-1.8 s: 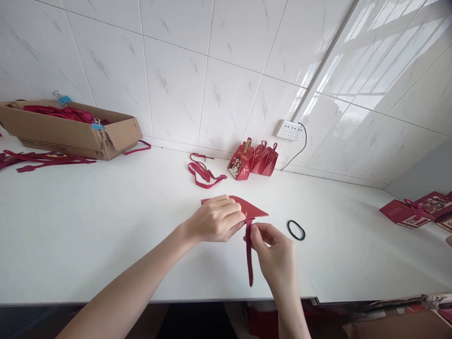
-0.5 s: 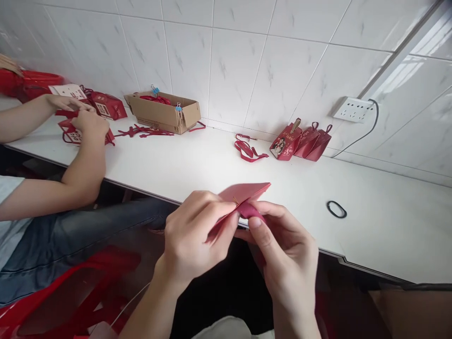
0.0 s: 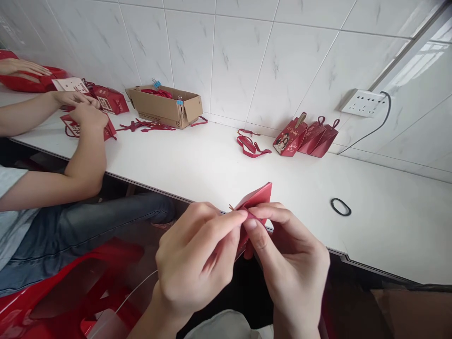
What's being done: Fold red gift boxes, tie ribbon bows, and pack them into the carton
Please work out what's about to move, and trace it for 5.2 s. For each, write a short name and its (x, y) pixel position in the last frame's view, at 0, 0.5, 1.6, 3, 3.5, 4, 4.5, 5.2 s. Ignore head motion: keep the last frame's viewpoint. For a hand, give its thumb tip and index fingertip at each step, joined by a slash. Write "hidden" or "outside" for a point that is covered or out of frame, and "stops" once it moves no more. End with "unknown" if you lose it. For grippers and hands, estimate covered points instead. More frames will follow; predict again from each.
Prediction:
red gift box with oval window: (253, 205) (257, 204) (260, 202) (437, 232) (449, 251) (433, 290) (431, 272) (425, 290)
dark red handle strap: (250, 220) (252, 218) (253, 217) (442, 289) (431, 267) (443, 260) outside (422, 279)
left hand: (232, 221)/(245, 215) (234, 217)/(247, 215) (241, 215)/(254, 212) (394, 231)/outside (390, 230)/outside (406, 239)/outside (402, 241)/outside (402, 243)/outside
right hand: (247, 222)/(247, 217) (250, 221)/(249, 217) (259, 218)/(254, 226) (430, 255)/(422, 261) (429, 264)/(432, 260) outside outside (448, 276)/(451, 282)

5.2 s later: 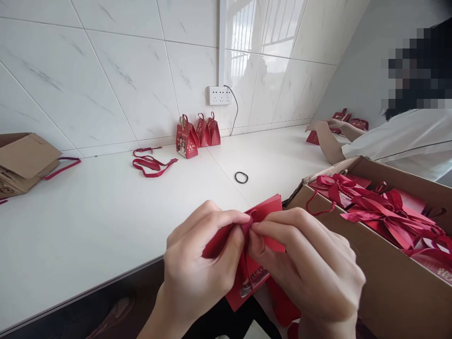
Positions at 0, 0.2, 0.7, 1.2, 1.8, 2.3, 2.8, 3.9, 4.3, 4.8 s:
red gift box with oval window: (247, 259) (246, 258) (244, 258) (225, 255) (194, 269) (198, 256) (208, 221) (190, 226) stops
dark red handle strap: (245, 250) (244, 254) (258, 263) (223, 224) (210, 261) (199, 234) (213, 241) (219, 236) (222, 237) (224, 243)
left hand: (233, 223)/(251, 223) (235, 224)/(252, 224) (227, 224)/(246, 223) (207, 224)/(219, 221) (194, 243)/(202, 229) (194, 233)/(201, 235) (202, 235)/(211, 230) (209, 260)/(228, 247) (210, 256)/(228, 250) (211, 258)/(225, 252)
right hand: (260, 228)/(256, 237) (261, 222)/(258, 234) (267, 224)/(268, 235) (229, 227)/(225, 225) (209, 234)/(203, 241) (210, 231)/(198, 234) (224, 236)/(216, 240) (233, 241)/(232, 256) (237, 241)/(234, 257) (236, 246)/(236, 266)

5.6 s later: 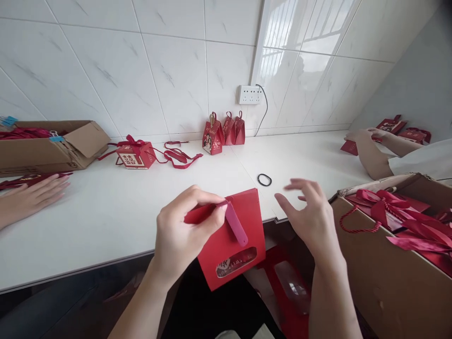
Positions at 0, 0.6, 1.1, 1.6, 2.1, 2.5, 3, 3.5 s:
red gift box with oval window: (230, 240) (226, 207) (225, 208) (239, 213) (274, 247) (256, 246) (245, 239) (255, 242)
dark red handle strap: (236, 223) (230, 198) (233, 196) (277, 204) (260, 225) (271, 240) (308, 266) (312, 264)
left hand: (220, 205)/(223, 206) (222, 185)/(224, 185) (225, 186)/(222, 173) (234, 208)/(234, 203) (259, 260)/(259, 277) (256, 277)/(258, 303) (260, 275)/(263, 311) (266, 277)/(256, 310)
right hand: (287, 193)/(287, 190) (271, 195)/(256, 208) (233, 201)/(240, 211) (272, 223)/(275, 197) (255, 187)/(251, 188) (262, 210)/(253, 210) (275, 259)/(275, 254) (280, 252)/(277, 253)

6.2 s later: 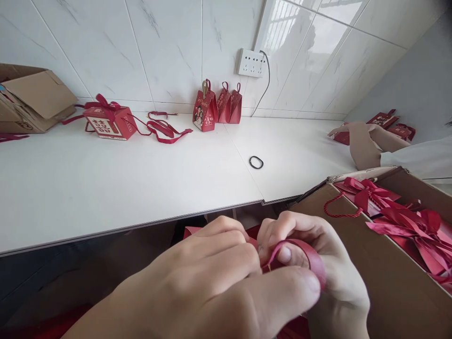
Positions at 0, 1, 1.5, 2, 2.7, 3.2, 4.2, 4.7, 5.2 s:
red gift box with oval window: (251, 240) (262, 288) (273, 292) (273, 305) (270, 311) (268, 309) (267, 312) (285, 313) (265, 298)
dark red handle strap: (314, 261) (315, 277) (331, 309) (334, 324) (336, 301) (332, 301) (349, 330) (350, 338) (326, 324)
left hand: (268, 269)/(270, 297) (268, 270)/(283, 282) (260, 285)/(247, 314) (273, 296)/(260, 322) (283, 298)/(282, 316) (263, 277)/(271, 303) (273, 286)/(274, 305) (264, 291)/(270, 310) (248, 275)/(247, 297)
right hand: (279, 251)/(277, 253) (277, 261)/(279, 253) (286, 283)/(290, 296) (283, 301)/(286, 312) (284, 280)/(288, 276) (275, 275)/(292, 281) (286, 293)/(293, 284) (272, 290)/(287, 295) (278, 299)/(288, 300)

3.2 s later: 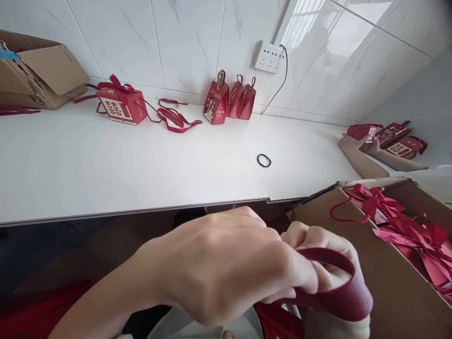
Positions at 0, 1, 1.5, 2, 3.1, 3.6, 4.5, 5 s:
red gift box with oval window: (282, 297) (285, 299) (303, 302) (281, 286) (272, 266) (270, 266) (235, 222) (202, 146)
dark red handle strap: (351, 295) (372, 322) (372, 330) (345, 315) (339, 308) (326, 311) (253, 185) (202, 118)
left hand: (279, 267)/(288, 291) (292, 275)/(293, 293) (283, 279)/(285, 297) (262, 264)/(262, 283) (274, 274)/(284, 299) (266, 277)/(288, 297) (246, 181)/(256, 179) (201, 119)/(203, 120)
right hand: (288, 267)/(306, 273) (304, 283)/(312, 275) (287, 280)/(307, 285) (292, 289)/(308, 289) (291, 295)/(309, 285) (293, 296)/(299, 288) (265, 171)/(250, 177) (207, 120)/(203, 119)

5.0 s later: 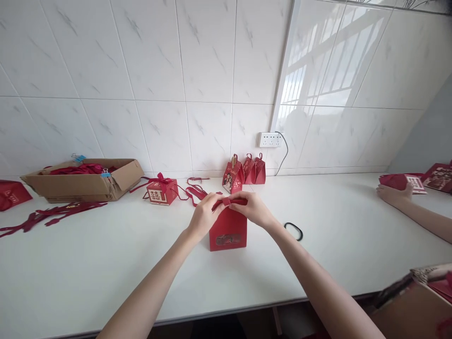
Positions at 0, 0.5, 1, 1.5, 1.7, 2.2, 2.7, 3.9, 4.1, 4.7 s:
red gift box with oval window: (228, 228) (228, 226) (230, 225) (230, 227) (231, 227) (232, 228) (233, 211) (227, 205) (229, 207) (233, 210)
dark red handle strap: (227, 202) (228, 200) (228, 199) (229, 200) (232, 199) (233, 200) (237, 227) (237, 234) (236, 236) (236, 240)
left hand: (226, 202)/(228, 202) (231, 204)/(228, 206) (232, 206)/(230, 206) (229, 207)/(229, 206) (229, 207)/(229, 207) (231, 208)/(229, 209) (232, 218)/(232, 221) (230, 219)/(233, 224) (230, 220)/(233, 225) (231, 223)/(238, 222)
right hand: (231, 204)/(227, 202) (231, 206)/(231, 208) (232, 206)/(232, 207) (231, 208)/(232, 208) (230, 210)/(232, 210) (232, 208)/(233, 209) (237, 221)/(235, 221) (239, 223)/(233, 221) (239, 223)/(234, 224) (242, 223)/(238, 232)

